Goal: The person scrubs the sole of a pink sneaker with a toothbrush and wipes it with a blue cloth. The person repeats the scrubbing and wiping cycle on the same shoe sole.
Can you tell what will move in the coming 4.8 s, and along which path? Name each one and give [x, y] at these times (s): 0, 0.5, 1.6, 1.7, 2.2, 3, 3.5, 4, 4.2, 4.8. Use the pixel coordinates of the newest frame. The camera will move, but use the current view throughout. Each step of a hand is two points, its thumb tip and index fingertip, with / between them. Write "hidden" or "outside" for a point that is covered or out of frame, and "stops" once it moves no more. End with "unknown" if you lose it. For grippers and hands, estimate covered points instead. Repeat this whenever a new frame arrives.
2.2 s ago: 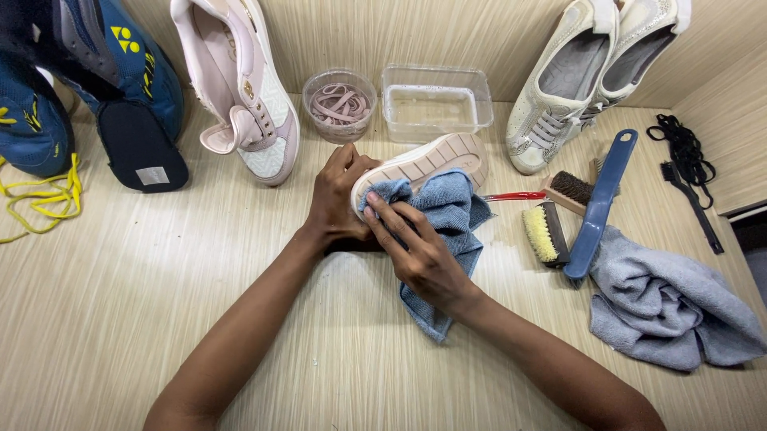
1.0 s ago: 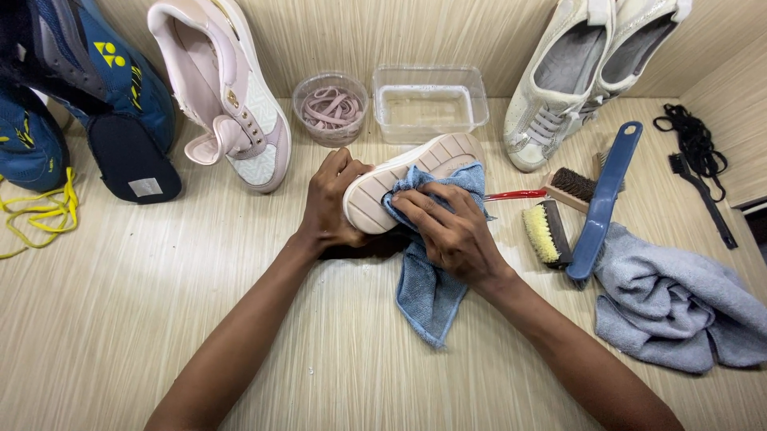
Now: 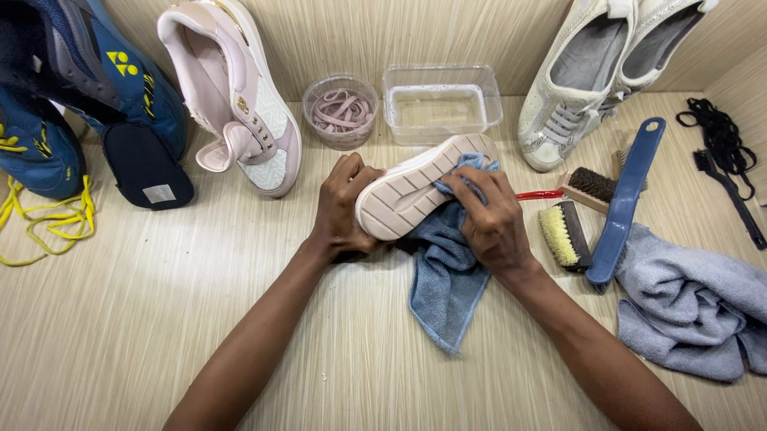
left hand: [393, 227]/[384, 179] [390, 229]/[384, 178] [391, 228]/[383, 175] [394, 225]/[383, 174] [406, 227]/[395, 171] [406, 231]/[399, 173] [419, 223]/[395, 171] [406, 225]/[391, 175] [401, 231]/[387, 182] [406, 229]/[390, 183]
right hand: [472, 189]/[442, 179] [416, 219]/[400, 205] [416, 232]/[406, 211] [397, 236]/[390, 210] [456, 186]/[439, 181] [448, 196]/[423, 194] [447, 192]/[427, 187] [415, 218]/[408, 203] [436, 206]/[428, 192] [420, 197]/[410, 191]

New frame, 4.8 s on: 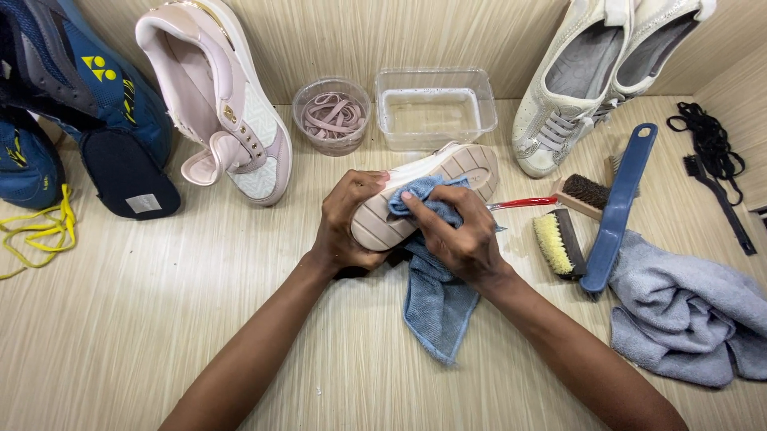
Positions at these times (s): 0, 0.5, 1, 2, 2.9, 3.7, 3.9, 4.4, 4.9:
blue cloth: [439, 273] [439, 271] [438, 276] [436, 274] [432, 295] [434, 290] [446, 270] [464, 258] [499, 253]
red-handled toothbrush: [518, 202] [518, 202] [518, 202] [518, 202] [518, 202] [518, 202] [518, 202] [561, 200] [596, 198]
left hand: [402, 237]/[385, 192] [401, 236]/[382, 187] [402, 239]/[386, 191] [403, 238]/[387, 190] [400, 244]/[382, 191] [403, 245]/[387, 192] [408, 237]/[385, 179] [406, 224]/[364, 164] [405, 235]/[373, 175]
right hand: [415, 205]/[405, 200] [445, 205]/[423, 192] [428, 215]/[410, 201] [419, 200]/[421, 192] [425, 226]/[415, 216] [429, 225]/[421, 222] [476, 250]/[473, 249] [539, 205]/[511, 210] [663, 218]/[612, 195]

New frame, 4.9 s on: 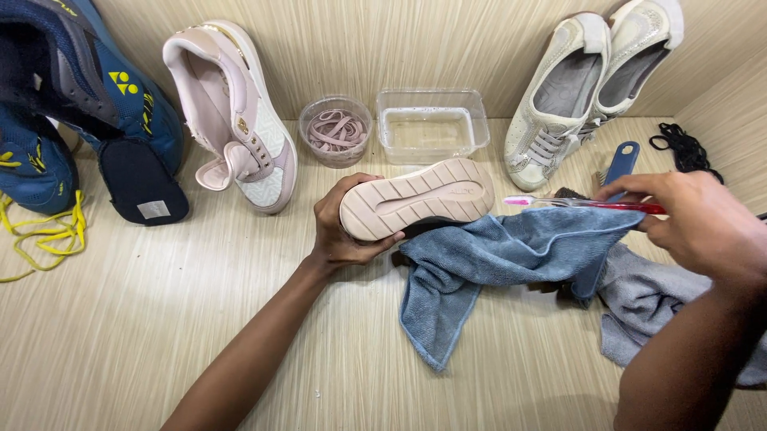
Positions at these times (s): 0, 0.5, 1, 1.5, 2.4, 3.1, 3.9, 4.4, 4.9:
red-handled toothbrush: [581, 204] [600, 117] [469, 125] [458, 119] [456, 129] [415, 192] [401, 189] [388, 200] [401, 211]
left hand: [403, 237]/[373, 181] [406, 231]/[380, 173] [405, 232]/[383, 178] [406, 236]/[384, 181] [402, 229]/[375, 172] [404, 227]/[376, 175] [409, 237]/[390, 178] [405, 238]/[385, 179] [400, 233]/[381, 175]
right hand: [646, 226]/[598, 204] [640, 137]/[616, 115] [491, 127]/[480, 135] [480, 120]/[473, 124] [503, 126]/[484, 131] [443, 219]/[443, 238] [434, 220]/[431, 235] [431, 232]/[438, 242] [443, 243]/[446, 239]

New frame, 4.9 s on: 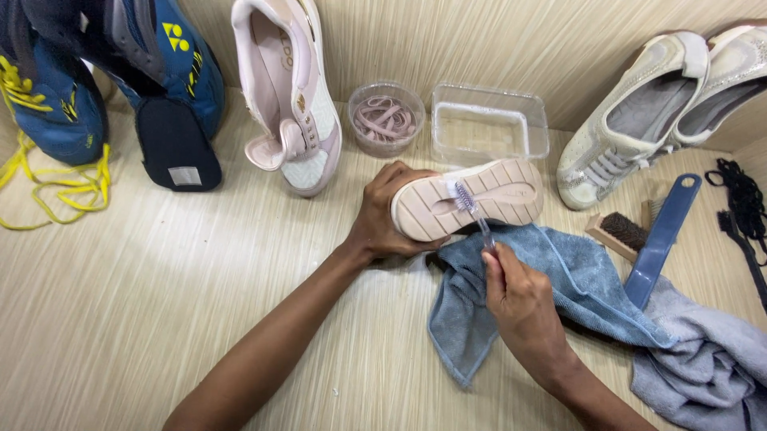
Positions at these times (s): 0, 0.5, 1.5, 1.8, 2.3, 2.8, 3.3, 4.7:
red-handled toothbrush: [484, 229] [485, 225] [474, 226] [468, 212] [477, 229] [473, 219] [474, 214] [480, 219]
right hand: [485, 256]/[487, 252] [488, 250]/[488, 246] [476, 246]/[475, 242] [472, 235]/[473, 232] [480, 250]/[483, 246] [474, 238]/[472, 238] [477, 232]/[476, 230] [482, 236]/[482, 251]

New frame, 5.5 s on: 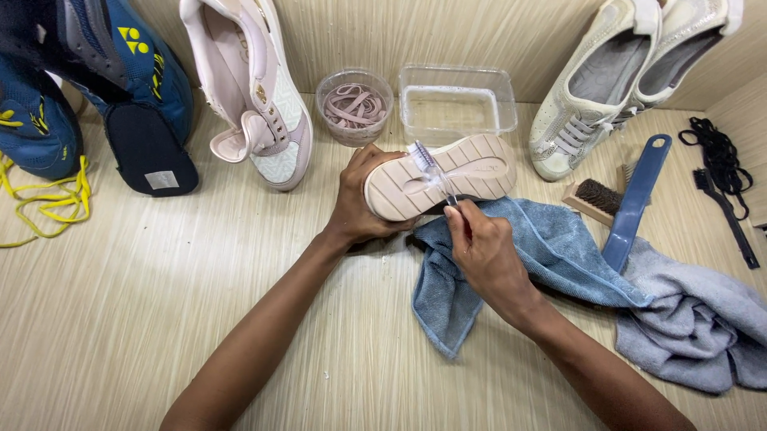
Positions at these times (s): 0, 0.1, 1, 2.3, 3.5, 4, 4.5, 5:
red-handled toothbrush: [447, 192] [446, 193] [455, 208] [460, 206] [457, 202] [458, 206] [456, 198] [446, 191]
right hand: [450, 210]/[451, 226] [449, 210]/[448, 226] [458, 230]/[458, 244] [460, 226]/[462, 244] [458, 225]/[459, 240] [460, 227]/[462, 243] [457, 215]/[457, 233] [447, 210]/[447, 226]

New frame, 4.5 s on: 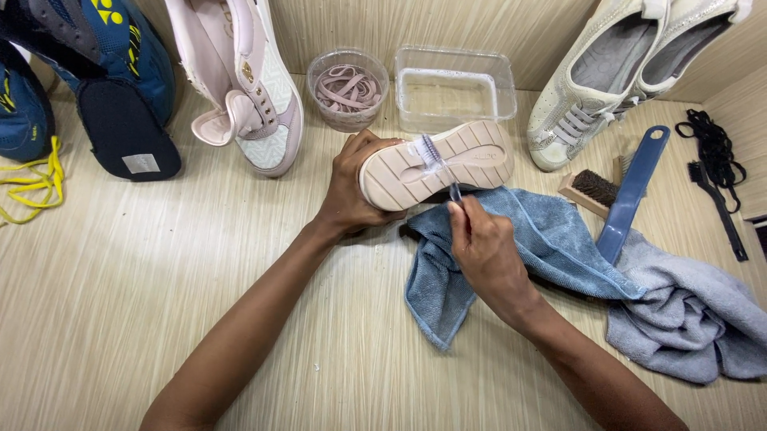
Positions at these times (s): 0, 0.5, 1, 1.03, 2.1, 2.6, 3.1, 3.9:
pink sneaker: [435, 165] [434, 166] [435, 166] [436, 165] [429, 161] [431, 156] [430, 154] [426, 145]
red-handled toothbrush: [452, 187] [442, 180] [458, 189] [461, 195] [472, 151] [484, 95] [447, 207] [438, 213]
left hand: [408, 211]/[403, 143] [408, 213]/[402, 145] [403, 209]/[402, 143] [403, 209]/[402, 143] [413, 207]/[397, 143] [416, 195]/[381, 127] [415, 192]/[377, 126] [401, 177]/[374, 122]
right hand: [453, 205]/[452, 223] [442, 200]/[441, 216] [459, 212]/[460, 227] [460, 215]/[461, 230] [471, 170]/[465, 180] [491, 115]/[479, 96] [459, 238]/[449, 207] [447, 253]/[445, 214]

